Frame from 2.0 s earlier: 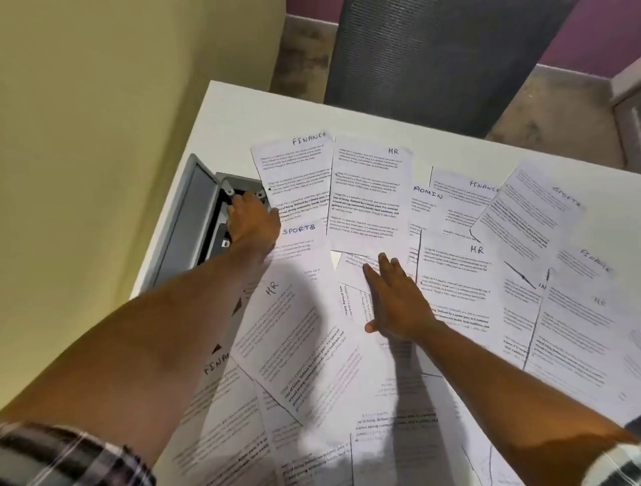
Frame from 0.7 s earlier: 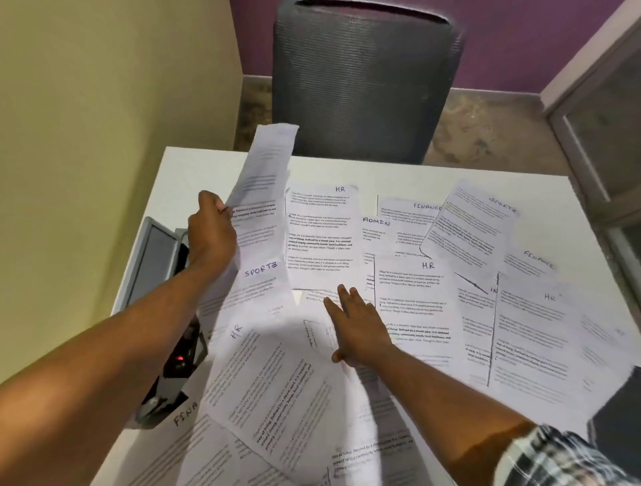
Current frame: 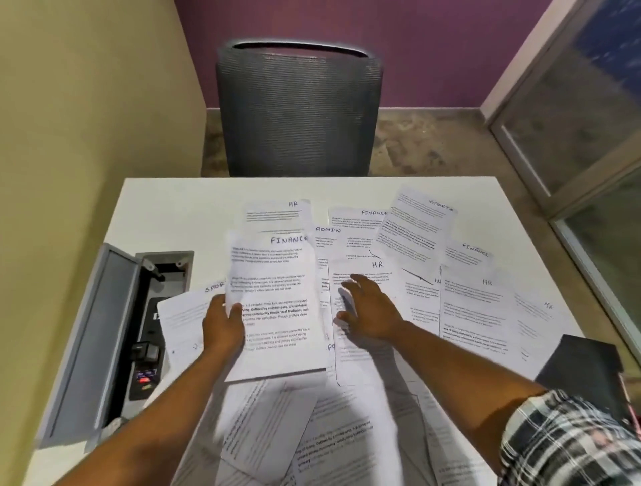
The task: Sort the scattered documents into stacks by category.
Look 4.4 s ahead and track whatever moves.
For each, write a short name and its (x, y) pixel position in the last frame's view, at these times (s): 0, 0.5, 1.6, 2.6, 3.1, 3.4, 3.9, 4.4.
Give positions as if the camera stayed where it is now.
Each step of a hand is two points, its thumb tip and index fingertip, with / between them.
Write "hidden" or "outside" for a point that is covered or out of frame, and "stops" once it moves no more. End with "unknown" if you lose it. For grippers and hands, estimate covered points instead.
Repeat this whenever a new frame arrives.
FINANCE sheet / stack of FINANCE sheets: (273, 304) (289, 331) (293, 327) (295, 323) (277, 306) (237, 306) (325, 379) (322, 412)
FINANCE sheet: (353, 233) (353, 233) (350, 227) (378, 229) (424, 248) (438, 301) (388, 400) (339, 407)
left hand: (235, 305)/(232, 300) (266, 327)/(258, 327) (269, 330)/(267, 322) (265, 324)/(265, 316) (233, 319)/(233, 307) (189, 334)/(188, 318) (335, 376)/(342, 364) (294, 405)/(293, 392)
right hand: (338, 318)/(347, 286) (357, 261)/(363, 252) (364, 236)/(363, 213) (399, 202)/(393, 194) (469, 211)/(462, 212) (482, 255)/(486, 247) (417, 319)/(423, 226) (371, 321)/(387, 299)

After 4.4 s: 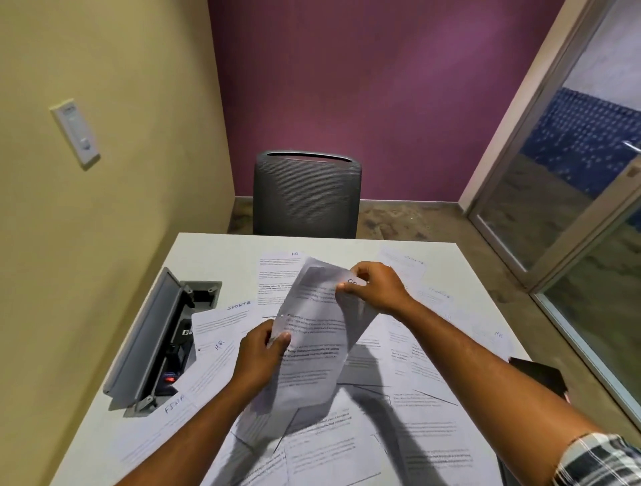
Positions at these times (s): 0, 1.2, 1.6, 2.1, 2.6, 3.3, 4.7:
FINANCE sheet / stack of FINANCE sheets: (306, 341) (357, 374) (362, 375) (370, 355) (351, 370) (343, 380) (342, 371)
FINANCE sheet: (431, 300) (431, 300) (431, 300) (431, 300) (431, 300) (430, 298) (425, 324)
left hand: (289, 331)/(288, 328) (326, 350)/(329, 341) (336, 366)/(330, 356) (340, 337)/(339, 338) (325, 361)/(325, 367) (315, 372)/(317, 378) (313, 364)/(313, 359)
right hand: (336, 284)/(347, 278) (379, 366)/(384, 358) (385, 376)/(388, 367) (426, 319)/(428, 323) (448, 311)/(455, 304) (433, 308)/(445, 303) (452, 288)/(450, 284)

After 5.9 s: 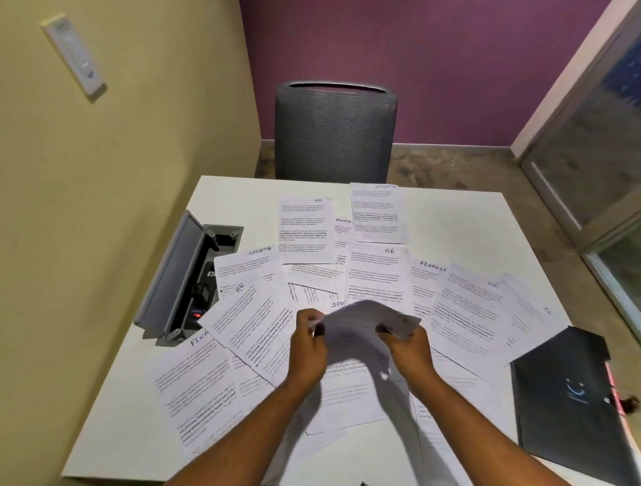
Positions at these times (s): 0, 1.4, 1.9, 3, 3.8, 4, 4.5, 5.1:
FINANCE sheet / stack of FINANCE sheets: (361, 329) (257, 377) (284, 380) (308, 383) (343, 357) (345, 357) (348, 352) (350, 329)
FINANCE sheet: (425, 291) (425, 291) (425, 291) (425, 291) (422, 298) (421, 297) (434, 293) (495, 252)
HR sheet: (468, 319) (468, 319) (468, 319) (472, 314) (495, 329) stops
printed white sheet: (461, 411) (463, 413) (444, 404) (458, 441) hidden hidden hidden hidden
left hand: (318, 332)/(323, 318) (220, 373)/(218, 372) (251, 371)/(251, 375) (275, 374)/(277, 377) (313, 348)/(315, 349) (314, 349)/(317, 352) (318, 342)/(318, 345) (317, 319)/(313, 317)
right hand: (377, 330)/(383, 318) (387, 368)/(420, 362) (408, 388)/(433, 370) (441, 364)/(445, 339) (429, 296)/(443, 270) (426, 299)/(442, 272) (453, 288)/(457, 282) (539, 246)/(541, 248)

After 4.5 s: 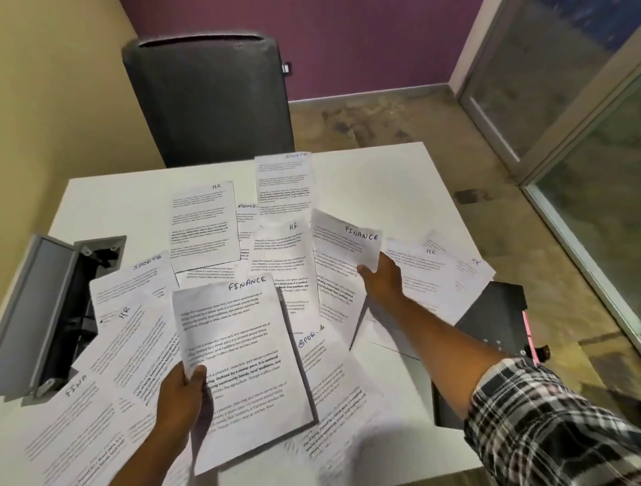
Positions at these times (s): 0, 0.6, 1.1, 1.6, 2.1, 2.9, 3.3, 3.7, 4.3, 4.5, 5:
FINANCE sheet / stack of FINANCE sheets: (241, 369) (232, 346) (214, 349) (195, 350) (209, 356) (220, 347) (223, 356) (236, 352) (150, 363) (139, 379) (176, 380)
FINANCE sheet: (343, 276) (366, 235) (227, 348) (200, 352) (216, 359) hidden hidden hidden hidden hidden hidden
HR sheet: (283, 259) (283, 259) (283, 259) (283, 259) (283, 259) (283, 259) (283, 259) (283, 259) (277, 278) (280, 277) (337, 272)
left hand: (200, 368)/(203, 370) (187, 346)/(187, 342) (172, 340)/(169, 335) (144, 339)/(141, 316) (159, 336)/(148, 347) (178, 361)/(166, 334) (184, 364)/(169, 340) (205, 368)/(187, 347) (108, 378)/(100, 372) (97, 400)/(90, 393) (134, 393)/(127, 385)
right hand: (360, 267)/(366, 258) (410, 221)/(419, 220) (263, 312)/(272, 308) (240, 329)/(251, 316) (261, 337)/(270, 321) (243, 354)/(262, 329) (250, 358)/(270, 335) (258, 365)/(274, 345) (281, 316)/(317, 314) (284, 322)/(322, 314) (364, 316)/(371, 321)

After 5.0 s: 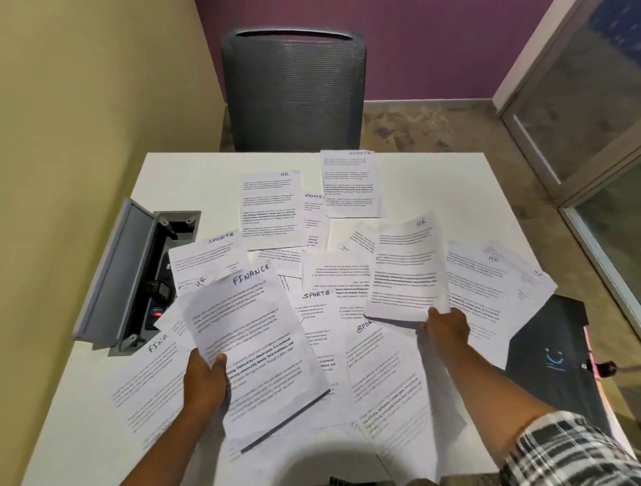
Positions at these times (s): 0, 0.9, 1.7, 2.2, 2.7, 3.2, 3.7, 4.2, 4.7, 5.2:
FINANCE sheet / stack of FINANCE sheets: (255, 351) (237, 365) (182, 446) (262, 389) (285, 363) (299, 361) (308, 352) (326, 328) (349, 313) (311, 324)
FINANCE sheet: (148, 391) (148, 391) (148, 391) (148, 391) (151, 413) (154, 423) (153, 425) (144, 409) (297, 344) (311, 330)
HR sheet: (406, 269) (431, 296) stops
SPORTS sheet: (386, 386) (391, 399) (354, 332) (379, 302) stops
left hand: (221, 357)/(212, 349) (203, 376)/(195, 369) (136, 461)/(130, 453) (229, 390)/(220, 375) (169, 419)/(142, 430) (179, 431)/(132, 442) (130, 447)/(128, 439) (82, 437)/(91, 438) (255, 347)/(252, 338) (276, 333)/(275, 312)
right hand: (433, 312)/(437, 318) (349, 335)/(361, 321) (375, 335)/(382, 332) (298, 356)/(303, 363) (308, 372)/(308, 363) (323, 368)/(327, 368) (332, 357)/(331, 352) (352, 342)/(347, 330) (342, 340)/(336, 326) (362, 305)/(345, 312)

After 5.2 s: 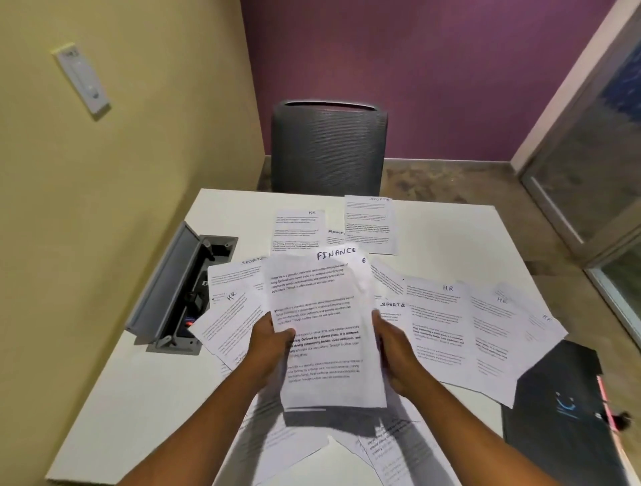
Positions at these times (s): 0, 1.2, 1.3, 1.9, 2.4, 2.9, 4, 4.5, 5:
FINANCE sheet / stack of FINANCE sheets: (324, 329) (332, 333) (332, 335) (335, 304) (332, 315) (335, 349) (338, 336) (342, 322) (342, 339)
left hand: (293, 334)/(294, 316) (293, 332)/(292, 317) (299, 335)/(293, 317) (282, 320)/(280, 309) (279, 314)/(266, 303) (274, 362)/(282, 350) (304, 330)/(280, 286) (307, 315)/(307, 309) (311, 338)/(304, 327)
right hand: (369, 315)/(353, 322) (356, 336)/(366, 322) (356, 339)/(365, 332) (360, 331)/(361, 326) (380, 317)/(388, 310) (379, 358)/(384, 357) (403, 344)/(394, 343) (388, 316)/(421, 291) (366, 339)/(377, 334)

